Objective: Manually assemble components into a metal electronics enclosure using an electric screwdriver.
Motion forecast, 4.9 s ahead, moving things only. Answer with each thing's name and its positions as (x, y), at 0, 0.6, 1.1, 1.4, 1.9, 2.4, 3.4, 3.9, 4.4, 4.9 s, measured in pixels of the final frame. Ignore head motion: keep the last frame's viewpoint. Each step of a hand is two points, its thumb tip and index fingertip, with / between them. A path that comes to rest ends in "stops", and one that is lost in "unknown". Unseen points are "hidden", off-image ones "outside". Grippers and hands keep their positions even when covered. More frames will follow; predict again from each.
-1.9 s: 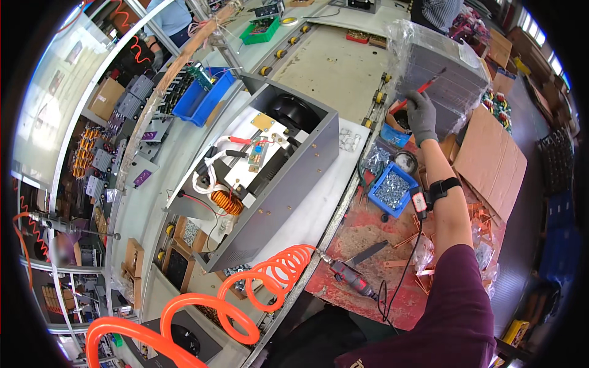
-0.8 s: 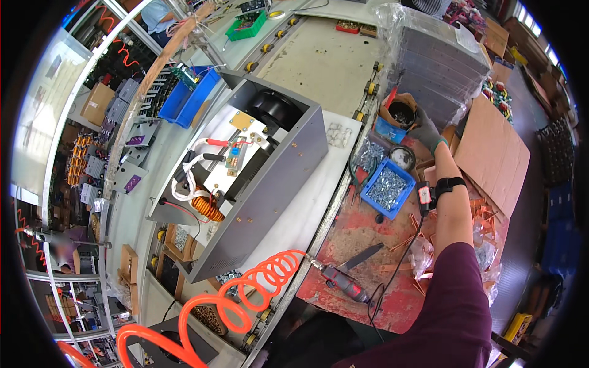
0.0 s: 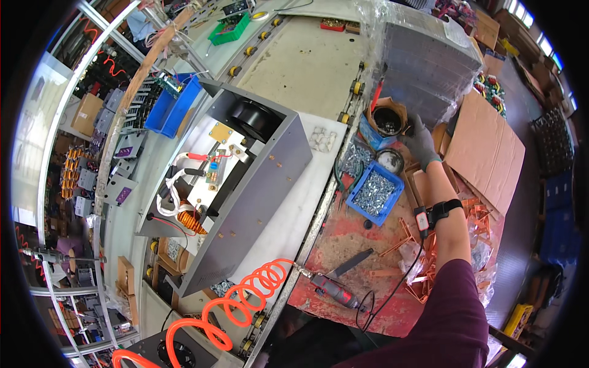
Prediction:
grey metal chassis with fan and heat sink: (170, 352) (175, 355) (182, 359) (198, 342) (217, 347) (220, 367) outside (190, 355) (200, 319) (212, 287)
flat grey conveyor pallet: hidden (202, 330) (202, 330) (202, 330) (202, 330) (202, 330) (202, 330) (202, 330) (204, 298) (208, 304)
red plastic tray of blue nuts: hidden hidden hidden hidden hidden (177, 319) (159, 344) hidden hidden hidden
left hand: outside outside outside outside outside outside outside outside (202, 360)/(200, 359) (197, 354)/(190, 352)
right hand: (400, 137)/(405, 114) (354, 254)/(351, 252) (225, 346)/(224, 341) (209, 323)/(207, 315) (207, 318)/(214, 311) (187, 322)/(180, 316) (158, 351)/(146, 347) (155, 331)/(154, 323) (226, 302)/(215, 289) (248, 298)/(247, 289)

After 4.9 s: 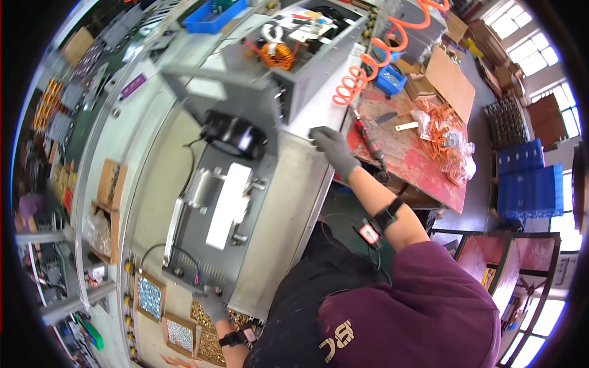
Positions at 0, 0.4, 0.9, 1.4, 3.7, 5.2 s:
grey metal chassis with fan and heat sink: (224, 189) (208, 208) (221, 196) (221, 196) (221, 196) (232, 203)
bent copper bar: (407, 126) (407, 111) (356, 169) (298, 217) (228, 310) (144, 265)
left hand: (205, 286)/(192, 290) (187, 278)/(171, 277) (340, 173)/(345, 180) (281, 228)/(282, 228) (230, 275)/(231, 268) (170, 262)/(169, 260)
right hand: (316, 135)/(310, 133) (409, 126)/(408, 124) (359, 189)/(353, 185) (372, 130)/(367, 112) (264, 284)/(261, 273) (188, 259)/(191, 253)

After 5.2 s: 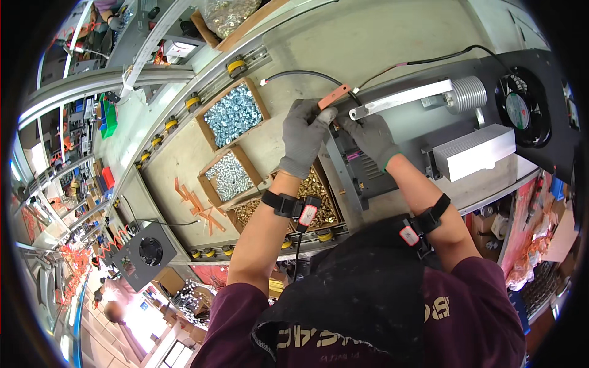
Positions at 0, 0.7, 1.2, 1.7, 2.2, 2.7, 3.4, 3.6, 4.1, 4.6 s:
grey metal chassis with fan and heat sink: (446, 129) (439, 124) stops

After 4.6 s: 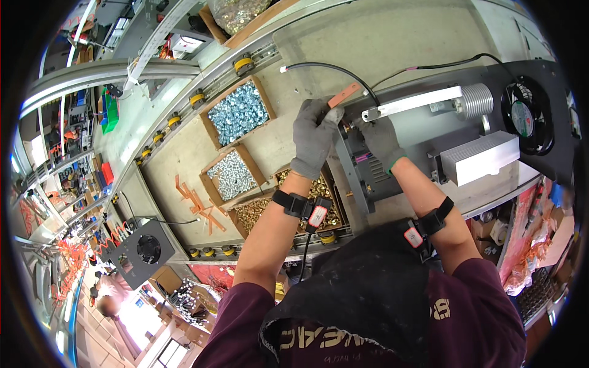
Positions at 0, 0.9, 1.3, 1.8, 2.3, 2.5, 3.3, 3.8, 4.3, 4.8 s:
grey metal chassis with fan and heat sink: (445, 127) (450, 123) (471, 116) (508, 110) (508, 113) (505, 113) stops
flat grey conveyor pallet: (405, 101) (409, 121) (432, 115) (471, 108) (473, 112) (469, 111) (459, 91) stops
bent copper bar: (342, 95) (423, 65) stops
cardboard box of brass bolts: hidden hidden hidden (398, 133) (401, 134) (393, 141) (342, 140) stops
brass bolt: hidden hidden hidden hidden hidden hidden hidden (369, 167) (406, 132) hidden
left hand: (339, 110)/(333, 104) (357, 206)/(350, 206) (379, 204)/(371, 199) (378, 187)/(379, 180) (395, 158)/(390, 146) (380, 167)/(373, 158) (338, 153)/(337, 141) (364, 171)/(368, 155) (380, 156)/(369, 136) (355, 86)/(357, 84)
right hand: (353, 120)/(355, 112) (379, 191)/(381, 176) (403, 179)/(404, 168) (452, 163)/(450, 157) (459, 179)/(461, 169) (456, 180)/(457, 170) (438, 170)/(436, 158) (375, 171)/(373, 157) (414, 138)/(403, 130) (371, 158)/(369, 150)

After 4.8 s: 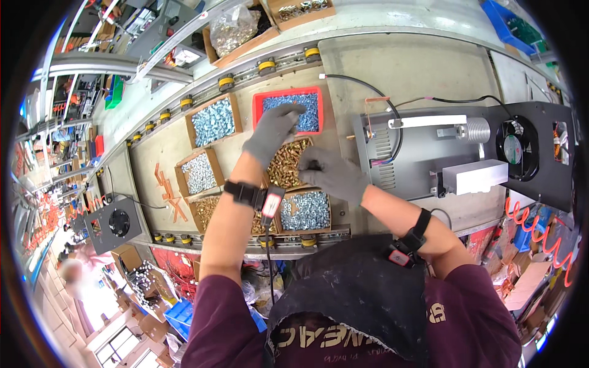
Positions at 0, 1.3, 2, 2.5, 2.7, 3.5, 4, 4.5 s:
bent copper bar: (374, 100) (382, 126) (396, 145) (396, 149) (394, 151) (387, 146) (388, 150) (383, 148)
brass bolt: hidden hidden (410, 145) (411, 150) (409, 151) (400, 146) (387, 153) (385, 150)
left hand: (299, 114)/(306, 112) (374, 140)/(367, 126) (386, 155)/(384, 141) (387, 157)/(385, 144) (387, 157)/(385, 145) (360, 147)/(371, 134) (383, 156)/(383, 139) (380, 159)/(381, 141)
right hand: (301, 176)/(303, 169) (296, 174)/(297, 173) (414, 152)/(415, 139) (416, 152)/(418, 137) (410, 149)/(414, 136) (404, 145)/(403, 146) (396, 152)/(395, 147) (397, 149)/(395, 141)

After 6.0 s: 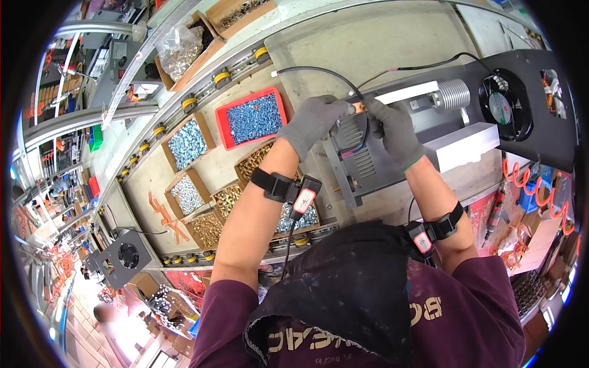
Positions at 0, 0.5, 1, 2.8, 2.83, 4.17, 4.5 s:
bent copper bar: (357, 108) (353, 108) (347, 101) (354, 108) (355, 107) (367, 105) (366, 106)
red pneumatic screwdriver with coiled hose: (494, 217) (494, 217) (494, 206) (464, 110) (465, 111) (401, 62) (390, 65)
left hand: (352, 106)/(342, 119) (347, 108)/(345, 116) (338, 106)/(339, 116) (333, 108)/(335, 102) (335, 108)/(338, 103) (355, 108)/(358, 107) (353, 108)/(358, 109)
right hand: (369, 97)/(370, 116) (369, 105)/(363, 111) (491, 207)/(500, 205) (475, 129)/(460, 34) (474, 133)/(462, 38) (362, 79)/(359, 52) (351, 80)/(350, 56)

